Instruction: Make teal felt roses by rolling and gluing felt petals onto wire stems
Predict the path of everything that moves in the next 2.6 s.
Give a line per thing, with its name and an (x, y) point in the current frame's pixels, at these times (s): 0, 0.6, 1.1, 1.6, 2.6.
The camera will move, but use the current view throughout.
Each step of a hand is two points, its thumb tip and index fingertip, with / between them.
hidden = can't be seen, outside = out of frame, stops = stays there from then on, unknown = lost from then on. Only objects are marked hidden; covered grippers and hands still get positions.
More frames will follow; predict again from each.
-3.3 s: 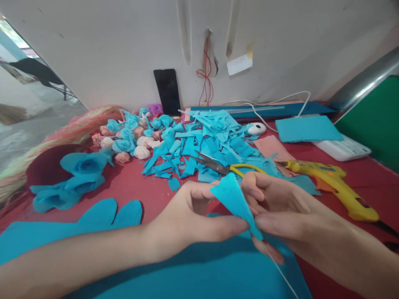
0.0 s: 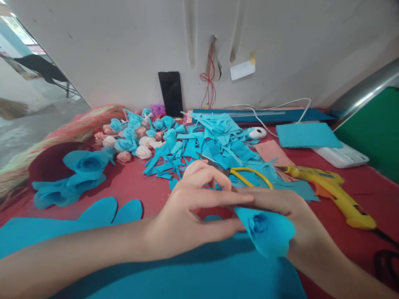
teal felt rose on a wire stem: (267, 231) (293, 230) (301, 254) (299, 267) (260, 215)
left hand: (247, 214)/(252, 205) (249, 223)/(252, 201) (252, 224)/(252, 224) (249, 227)/(251, 227) (249, 227)/(251, 204)
right hand: (234, 204)/(224, 218) (230, 216)/(234, 202) (231, 225)/(228, 223) (232, 217)/(226, 210) (235, 212)/(230, 225)

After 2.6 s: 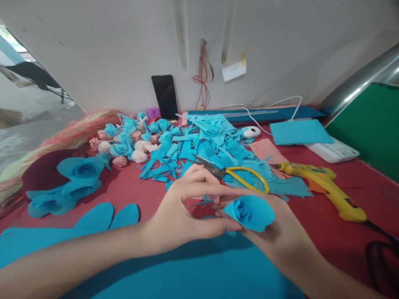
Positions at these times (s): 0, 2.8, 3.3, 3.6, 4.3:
teal felt rose on a wire stem: (251, 213) (263, 175) (200, 199) stops
left hand: (240, 226)/(242, 203) (184, 228)/(191, 228) (188, 226)/(191, 224) (186, 223)/(187, 229) (187, 200)/(190, 200)
right hand: (227, 211)/(222, 225) (240, 224)/(229, 237) (207, 228)/(212, 237) stops

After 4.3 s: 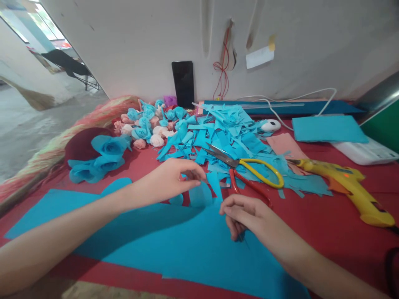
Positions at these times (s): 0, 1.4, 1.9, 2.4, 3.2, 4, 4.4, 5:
teal felt rose on a wire stem: (214, 183) (267, 183) (321, 158) (288, 149) (280, 150) (277, 151) (275, 158) (291, 168)
teal felt petal: (201, 195) (241, 164) (279, 156) (267, 156) (264, 159) (265, 162) (265, 169) (266, 172)
left hand: (202, 181)/(204, 182) (240, 145)/(251, 139) (269, 160)/(299, 169) (266, 151)/(300, 159) (277, 175)/(285, 182) (278, 182)/(285, 190) (282, 186)/(285, 179) (284, 193)/(309, 161)
right hand: (221, 206)/(224, 216) (249, 195)/(237, 195) (264, 178)/(252, 159) (257, 186)/(243, 189) (255, 188)/(238, 171) (255, 190)/(241, 188) (253, 191)/(242, 177) (253, 189)/(242, 166)

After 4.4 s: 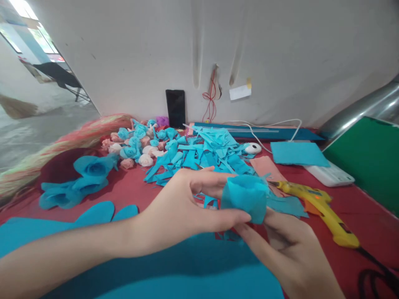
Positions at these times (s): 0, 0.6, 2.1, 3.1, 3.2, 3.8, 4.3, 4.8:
teal felt rose on a wire stem: (249, 192) (260, 203) (253, 183) (258, 190) (259, 190) (275, 206) (276, 206) (268, 202)
teal felt petal: (241, 202) (242, 206) (257, 198) (257, 208) (257, 208) (261, 219) (263, 220) (260, 217)
left hand: (254, 221)/(257, 212) (256, 227)/(273, 198) (243, 199)/(261, 209) (252, 216)/(258, 225) (253, 215)/(260, 229) (251, 234)/(272, 234) (250, 237)/(282, 240) (255, 232)/(265, 247)
right hand: (233, 222)/(222, 210) (233, 220)/(221, 200) (240, 208)/(240, 235) (235, 224)/(226, 247) (235, 217)/(221, 231) (239, 230)/(224, 232) (237, 234)/(227, 248) (235, 229)/(224, 256)

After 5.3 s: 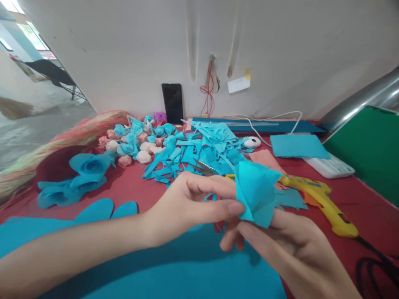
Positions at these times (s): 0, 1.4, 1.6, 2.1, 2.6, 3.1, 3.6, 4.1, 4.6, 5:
teal felt rose on a wire stem: (258, 188) (256, 187) (255, 186) (243, 182) (225, 186) (216, 188) (218, 195) (220, 208) (216, 216) (215, 219)
teal felt petal: (256, 205) (260, 202) (259, 200) (252, 191) (242, 193) (234, 193) (238, 194) (233, 211) (229, 220) (228, 222)
left hand: (248, 209)/(233, 239) (249, 215)/(253, 228) (249, 212)/(250, 227) (240, 197)/(229, 212) (238, 209)/(222, 207) (230, 207)/(234, 213) (238, 210)/(239, 206) (243, 231)/(241, 232) (233, 239)/(220, 241) (226, 241)/(211, 239)
right hand: (226, 212)/(220, 226) (249, 222)/(240, 246) (245, 215)/(238, 240) (245, 210)/(248, 236) (249, 212)/(257, 238) (243, 217)/(235, 227) (243, 215)/(238, 229) (245, 231)/(238, 245) (244, 236)/(249, 253) (245, 237)/(249, 253)

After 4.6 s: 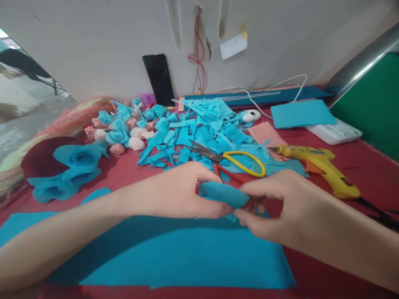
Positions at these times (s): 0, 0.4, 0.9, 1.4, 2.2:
teal felt rose on a wire stem: (212, 192) (211, 195) (211, 186) (215, 184) (223, 194)
teal felt petal: (226, 194) (225, 197) (225, 186) (227, 171) (235, 187)
left hand: (230, 212)/(217, 215) (223, 214)/(207, 214) (225, 202)/(219, 208) (242, 182)/(215, 194) (249, 205)/(242, 205)
right hand: (243, 208)/(247, 224) (244, 209)/(248, 223) (264, 182)/(256, 179) (337, 160)/(344, 162) (243, 198)/(243, 203)

